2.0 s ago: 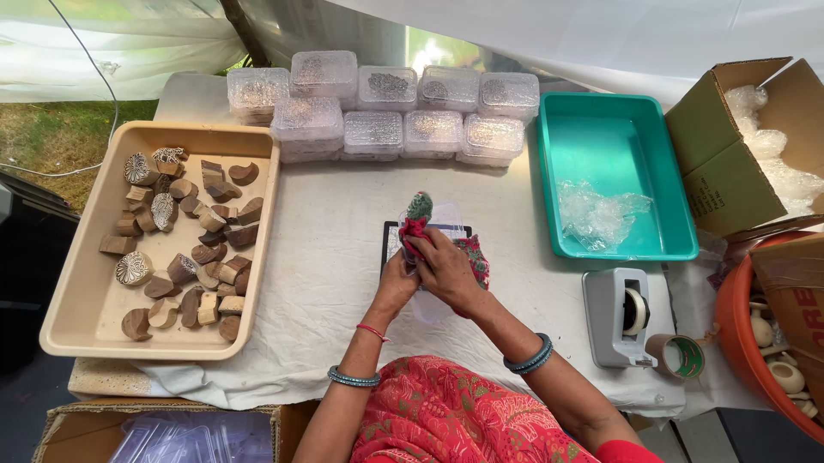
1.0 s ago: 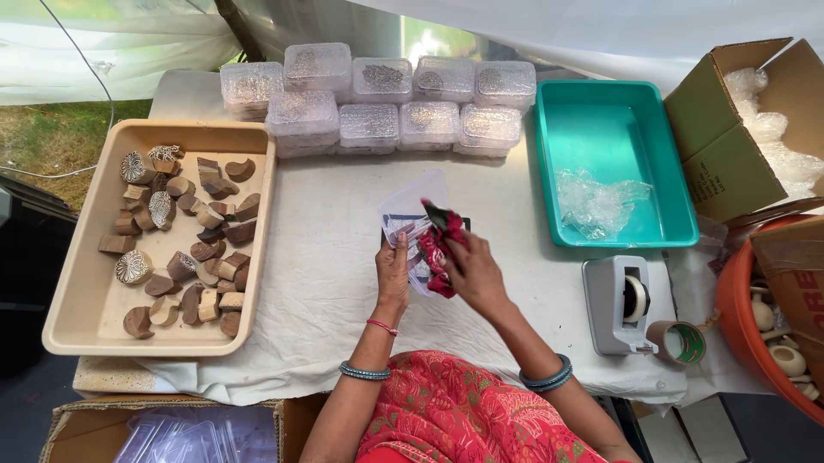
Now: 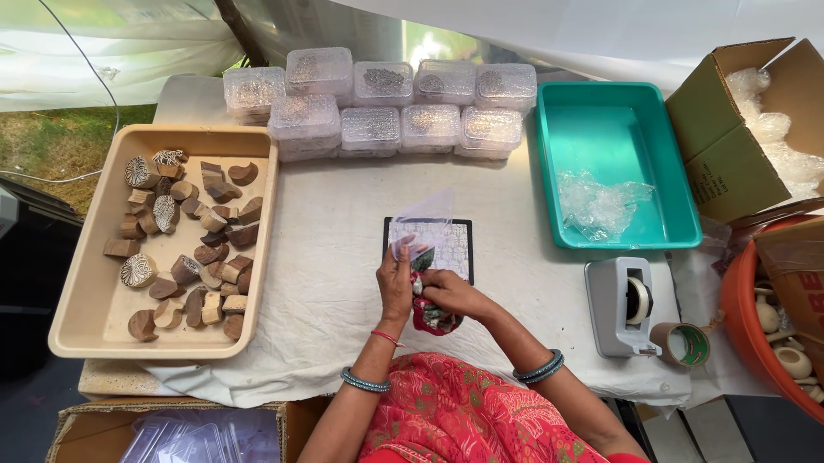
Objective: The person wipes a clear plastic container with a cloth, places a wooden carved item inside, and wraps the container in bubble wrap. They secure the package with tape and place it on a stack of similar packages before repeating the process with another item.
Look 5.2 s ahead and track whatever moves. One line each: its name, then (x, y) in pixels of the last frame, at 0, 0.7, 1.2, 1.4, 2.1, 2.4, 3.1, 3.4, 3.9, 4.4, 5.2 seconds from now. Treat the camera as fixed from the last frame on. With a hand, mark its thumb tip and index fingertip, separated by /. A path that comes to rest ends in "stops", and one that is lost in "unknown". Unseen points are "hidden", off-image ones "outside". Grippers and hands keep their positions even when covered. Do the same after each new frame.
clear plastic container with hinged lid: (422, 244) (426, 243) (466, 251) (461, 247) (419, 231) (428, 227) (430, 243) (451, 260) (456, 249) (444, 245) (421, 265)
red floral cloth: (430, 300) (480, 230) (457, 249) (447, 281) (467, 234) (436, 254) (491, 221) (485, 249) (464, 304) (477, 313) (544, 269)
left hand: (404, 245)/(414, 237) (398, 244)/(407, 236) (438, 229)/(424, 205) (429, 232)/(401, 202) (409, 245)/(401, 228) (416, 247)/(415, 236) (416, 252)/(418, 234) (415, 240)/(427, 236) (443, 254)/(439, 221) (423, 242)/(411, 213) (398, 249)/(397, 251)
right hand: (427, 293)/(425, 296) (483, 241)/(494, 221) (468, 224)/(451, 216) (444, 243)/(423, 249) (465, 254)/(469, 241) (439, 286)/(432, 269) (491, 225)/(495, 212) (497, 222)/(474, 222) (473, 259)/(446, 263) (485, 276)/(475, 270) (540, 258)/(544, 241)

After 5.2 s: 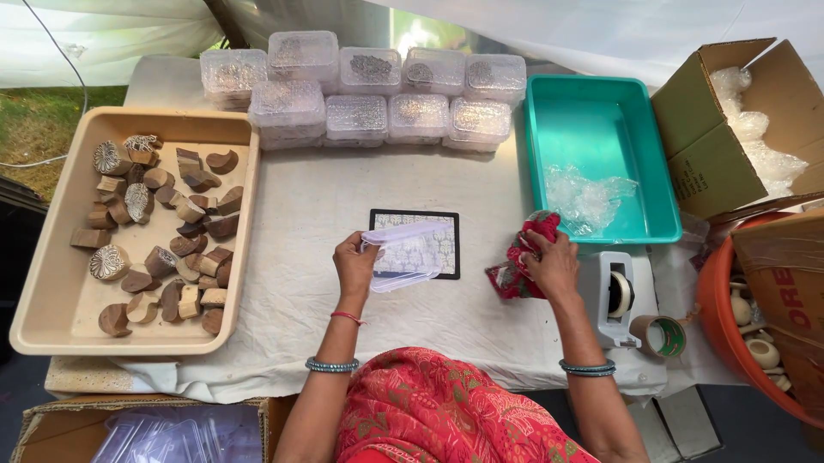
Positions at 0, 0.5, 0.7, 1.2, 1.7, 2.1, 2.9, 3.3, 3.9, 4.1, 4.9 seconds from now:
clear plastic container with hinged lid: (404, 255) (413, 241) (411, 244) (413, 237) (405, 238) (418, 221) (411, 213) stops
round carved wooden block: (108, 262) (108, 262) (108, 262) (108, 262) (108, 262) (108, 262) (108, 262) (95, 263) (136, 267) (278, 269) (431, 262)
left hand: (381, 238)/(380, 240) (404, 248)/(381, 222) (410, 290)/(404, 258) (405, 282)/(409, 256) (400, 279)/(395, 252) (362, 298)/(351, 277) (114, 272)/(70, 281) (122, 263)/(65, 272) (139, 281)/(120, 271) (274, 287)/(265, 255) (410, 260)/(421, 243)
right hand: (523, 248)/(527, 232) (440, 230)/(441, 231) (434, 225)/(439, 220) (441, 226)/(454, 232) (507, 236)/(510, 231) (433, 260)/(425, 244) (421, 267)/(419, 238) (422, 276)/(420, 242) (426, 268)/(424, 237) (435, 270)/(432, 237) (528, 260)/(535, 240)

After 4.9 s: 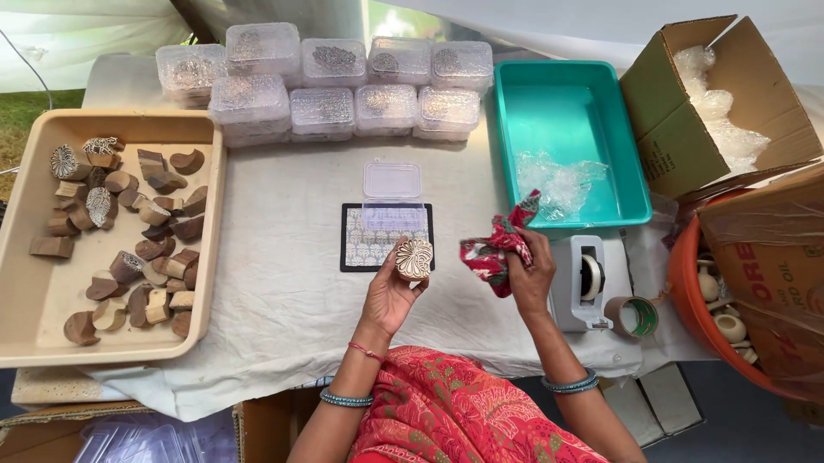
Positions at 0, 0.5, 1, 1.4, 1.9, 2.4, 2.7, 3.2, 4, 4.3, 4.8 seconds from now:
red floral cloth: (500, 248) (427, 248) (485, 260) (437, 261) (448, 282) (460, 259) (448, 251) (457, 256) (446, 282) (439, 265) (512, 254)
round carved wooden block: (413, 258) (413, 273) (421, 275) (415, 261) (427, 274) (438, 268) (428, 266) (432, 252) (410, 248) (414, 248) (416, 252)
left hand: (392, 257)/(403, 240) (395, 262)/(413, 251) (399, 255)/(417, 255) (381, 245)/(401, 246) (432, 273)/(422, 250) (431, 272)/(428, 247) (426, 276)/(413, 227) (423, 260)/(419, 240) (404, 246)/(397, 248) (413, 250)/(399, 249) (402, 257)/(395, 243)
right hand: (510, 250)/(515, 229) (429, 266)/(431, 242) (487, 260)/(492, 248) (434, 263)/(434, 251) (435, 269)/(430, 260) (459, 256)/(456, 242) (469, 267)/(452, 233) (461, 248)/(460, 233) (448, 289)/(444, 266) (438, 295)/(441, 260) (452, 274)/(460, 225)

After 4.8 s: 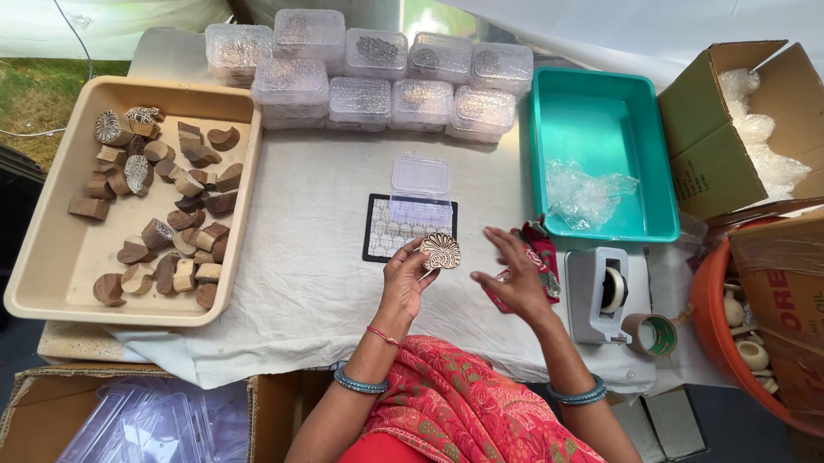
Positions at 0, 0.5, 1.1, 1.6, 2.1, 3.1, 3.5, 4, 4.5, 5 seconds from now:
clear plastic container with hinged lid: (421, 201) (421, 201) (421, 201) (418, 222) (417, 221) (418, 230) stops
round carved wooden block: (439, 251) (455, 254) (459, 260) (435, 233) (418, 232) stops
left hand: (425, 254)/(419, 239) (425, 250)/(433, 238) (435, 244)/(422, 229) (407, 260)/(401, 249) (401, 261)/(398, 247) (391, 242)/(381, 227) (403, 253)/(400, 233) (405, 258)/(398, 233) (396, 253)/(399, 234) (410, 268)/(400, 237)
right hand: (474, 276)/(489, 229) (439, 282)/(464, 235) (450, 283)/(466, 238) (430, 249)/(444, 215) (415, 250)/(425, 219) (448, 244)/(447, 233) (441, 255)/(444, 227) (436, 263)/(441, 219) (439, 261)/(447, 220) (554, 219)/(570, 198)

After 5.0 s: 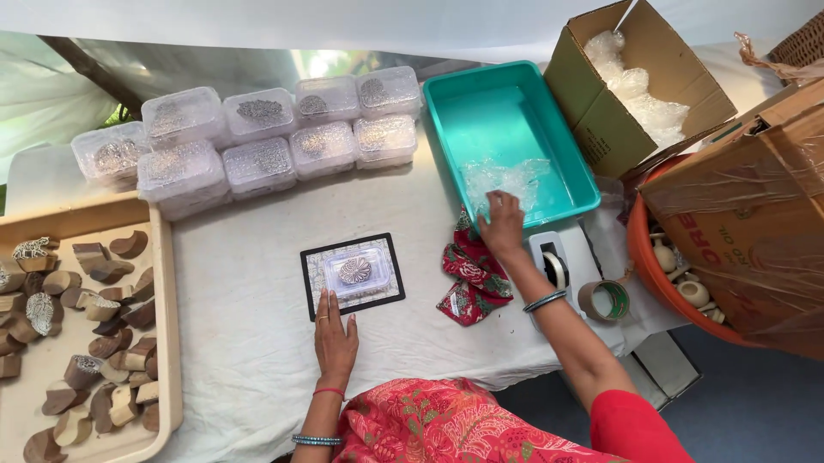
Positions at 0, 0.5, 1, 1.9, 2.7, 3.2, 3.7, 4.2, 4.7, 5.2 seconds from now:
clear bubble wrap sheet: (505, 184) (489, 179) (440, 236) (302, 305) (331, 329) (337, 326) (339, 304) (322, 305) (333, 309) (323, 299)
clear bubble wrap sheet: (505, 184) (489, 179) (471, 233) (573, 179) (544, 200) stops
left hand: (353, 317)/(331, 290) (368, 328)/(352, 308) (422, 265)/(396, 232) (268, 305)/(285, 302) (280, 351)/(281, 349) (268, 324)/(272, 321) (322, 329)/(305, 300) (291, 289)/(292, 285) (317, 301)/(315, 302) (276, 314)/(286, 317)
right hand: (478, 218)/(485, 194) (511, 180)/(513, 171) (504, 212)/(497, 211) (537, 178)/(552, 151) (392, 255)/(391, 255) (418, 273)/(417, 234) (339, 304)/(341, 299) (341, 285)/(344, 272) (340, 280)/(342, 280) (368, 252)/(365, 253)

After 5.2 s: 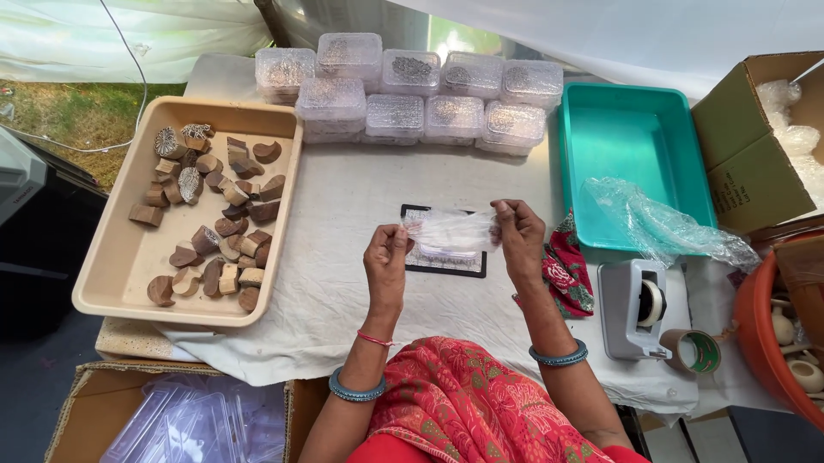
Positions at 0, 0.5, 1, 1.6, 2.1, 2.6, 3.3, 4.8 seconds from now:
clear bubble wrap sheet: (451, 231) (473, 229) (454, 247) (453, 239) (443, 243) (448, 239) (446, 241) (444, 232)
left hand: (403, 231)/(408, 238) (379, 228)/(381, 222) (399, 256)/(397, 242) (396, 243)/(393, 229) (363, 252)/(353, 239) (450, 263)/(448, 221) (432, 271)/(431, 214) (400, 253)/(381, 234)
right hand: (500, 205)/(493, 207) (467, 263)/(454, 246) (459, 268)/(462, 250) (470, 251)/(471, 234) (455, 260)/(469, 231) (456, 260)/(468, 230) (453, 275)/(466, 216) (483, 260)/(491, 240)

